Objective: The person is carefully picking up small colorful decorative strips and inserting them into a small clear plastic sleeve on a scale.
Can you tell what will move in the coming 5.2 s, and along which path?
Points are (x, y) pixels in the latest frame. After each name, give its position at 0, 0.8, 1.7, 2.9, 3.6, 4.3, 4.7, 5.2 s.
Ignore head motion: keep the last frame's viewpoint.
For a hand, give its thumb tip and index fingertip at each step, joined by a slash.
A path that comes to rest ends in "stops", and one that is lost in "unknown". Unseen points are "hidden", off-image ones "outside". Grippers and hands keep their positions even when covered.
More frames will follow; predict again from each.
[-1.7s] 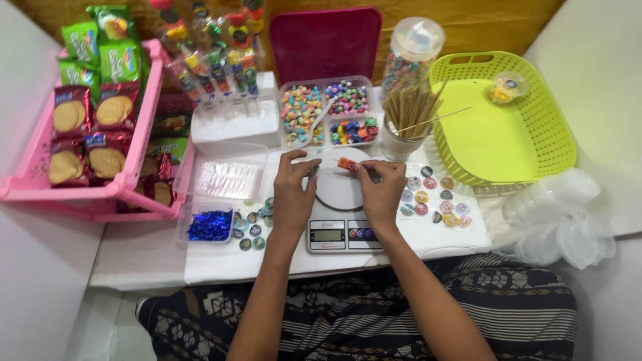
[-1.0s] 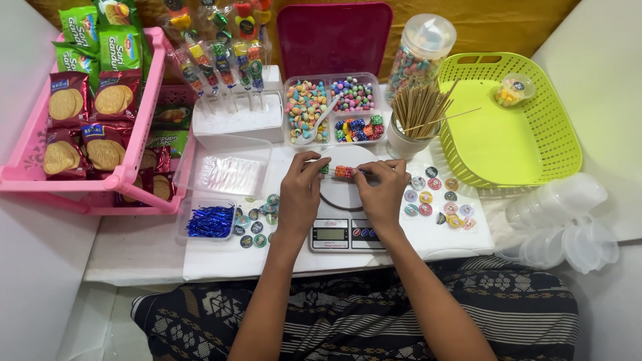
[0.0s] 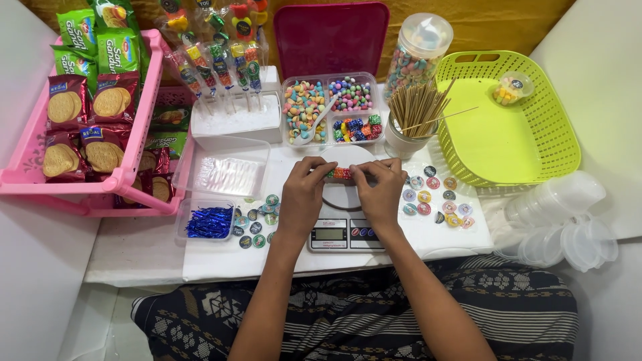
right hand: (351, 164)/(352, 173) (361, 156)/(354, 166) stops

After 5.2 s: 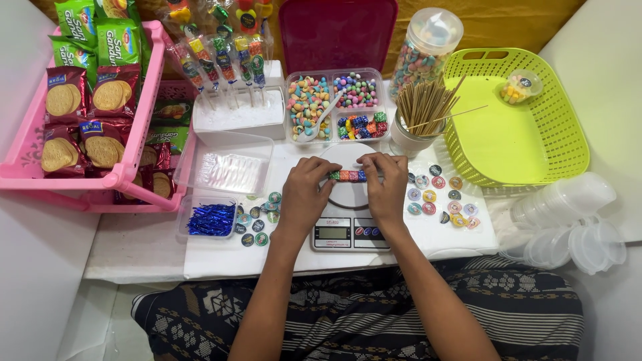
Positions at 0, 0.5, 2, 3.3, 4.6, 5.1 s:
clear plastic sleeve: (232, 171) hidden (247, 174) (240, 166) stops
left hand: (333, 183)/(340, 168) (267, 163)/(267, 148) (232, 179)/(239, 176) (244, 153)/(238, 144) (218, 147)/(241, 141) (243, 155)/(256, 161)

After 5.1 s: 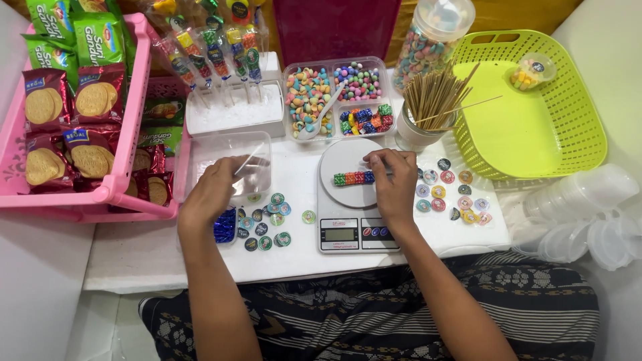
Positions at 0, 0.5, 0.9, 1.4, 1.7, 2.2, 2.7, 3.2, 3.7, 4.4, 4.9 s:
clear plastic sleeve: (239, 168) (209, 152) (212, 148) (213, 155) (189, 147) (309, 165) (348, 168) (329, 188) (346, 180) (340, 179) (341, 180)
left hand: (240, 159)/(253, 162) (231, 149)/(247, 156) (218, 150)/(264, 159) (222, 166)/(265, 136) (204, 152)/(242, 131) (287, 149)/(308, 144) (330, 174)/(325, 157) (320, 174)/(313, 175) (321, 176)/(320, 176) (301, 175)/(310, 189) (306, 177)/(312, 186)
right hand: (373, 152)/(364, 161) (373, 153)/(363, 162) (373, 153)/(365, 162) (374, 154)/(365, 162) (374, 155)/(365, 163) (361, 168)/(360, 150) (358, 175)/(367, 182) (347, 184)/(352, 154) (365, 173)/(366, 180) (363, 200)/(363, 174) (358, 194)/(367, 175)

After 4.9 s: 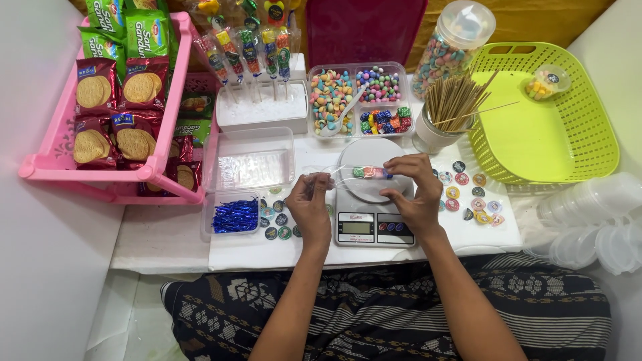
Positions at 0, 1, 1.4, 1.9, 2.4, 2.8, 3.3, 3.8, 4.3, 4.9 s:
wooden skewer with colorful dice beads: (373, 172) (373, 172) (373, 172) (373, 172) (373, 172) (373, 172) (372, 173) (392, 158) (384, 164) (376, 168)
green dice bead: (358, 172) (358, 172) (358, 172) (358, 172) (358, 172) (358, 172) (357, 174) (376, 158) (368, 166) (360, 169)
left hand: (326, 171)/(331, 181) (338, 175)/(341, 171) (331, 173)/(332, 186) (375, 200)/(360, 177) (359, 185)/(359, 168) (349, 180)/(346, 163) stops
right hand: (376, 188)/(384, 172) (386, 190)/(359, 175) (377, 183)/(366, 185) (379, 183)/(371, 188) (364, 187)/(365, 182) (392, 163)/(392, 159) (410, 176)/(409, 170) (431, 161)/(432, 159) (421, 161)/(422, 161) (416, 160)/(416, 160)

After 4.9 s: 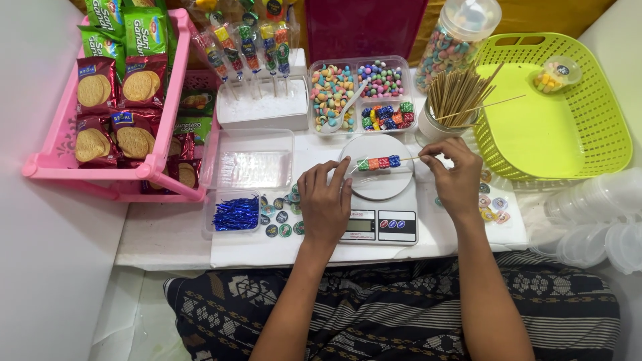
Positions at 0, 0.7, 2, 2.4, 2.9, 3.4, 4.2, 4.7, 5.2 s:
wooden skewer with colorful dice beads: (379, 163) (369, 170) (371, 161) (368, 165) (363, 167) (364, 170) (367, 172) stops
green dice bead: (362, 165) (354, 173) (354, 162) (351, 167) (347, 169) hidden hidden hidden (348, 172)
left hand: (351, 177)/(350, 158) (354, 179)/(355, 159) (339, 174)/(334, 155) (339, 174)/(338, 155) (345, 175)/(341, 157) (357, 181)/(362, 165) (354, 182)/(367, 165) (353, 181)/(366, 163) (367, 185)/(370, 165)
right hand: (420, 155)/(420, 156) (406, 161)/(406, 162) (411, 159)/(411, 160) (407, 161)/(409, 160) (401, 161)/(403, 163) (408, 159)/(407, 154) (372, 184)/(385, 186) (372, 184)/(382, 181) (374, 177)/(383, 178)

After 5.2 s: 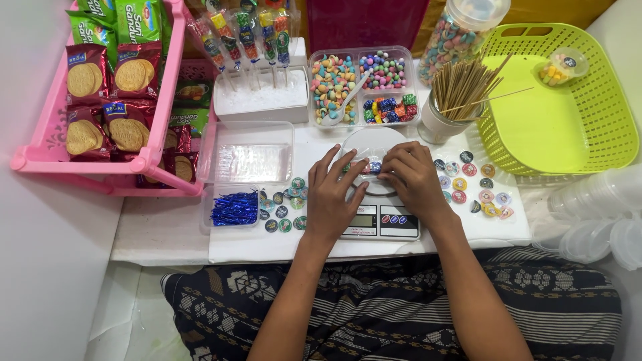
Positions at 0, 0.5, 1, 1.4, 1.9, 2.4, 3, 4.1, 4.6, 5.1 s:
left hand: (366, 180)/(369, 160) (365, 180)/(372, 173) (367, 183)/(372, 179) (368, 184)/(372, 180) (369, 185)/(373, 182) (368, 182)/(370, 179) (366, 182)/(369, 178) (363, 177)/(364, 174) stops
right hand: (373, 172)/(382, 173) (376, 166)/(378, 159) (386, 159)/(378, 151) (384, 165)/(378, 155) (382, 162)/(379, 161) (367, 173)/(374, 167) (365, 180)/(372, 170) (369, 170)/(375, 173) (365, 177)/(373, 174) (369, 173)/(374, 174)

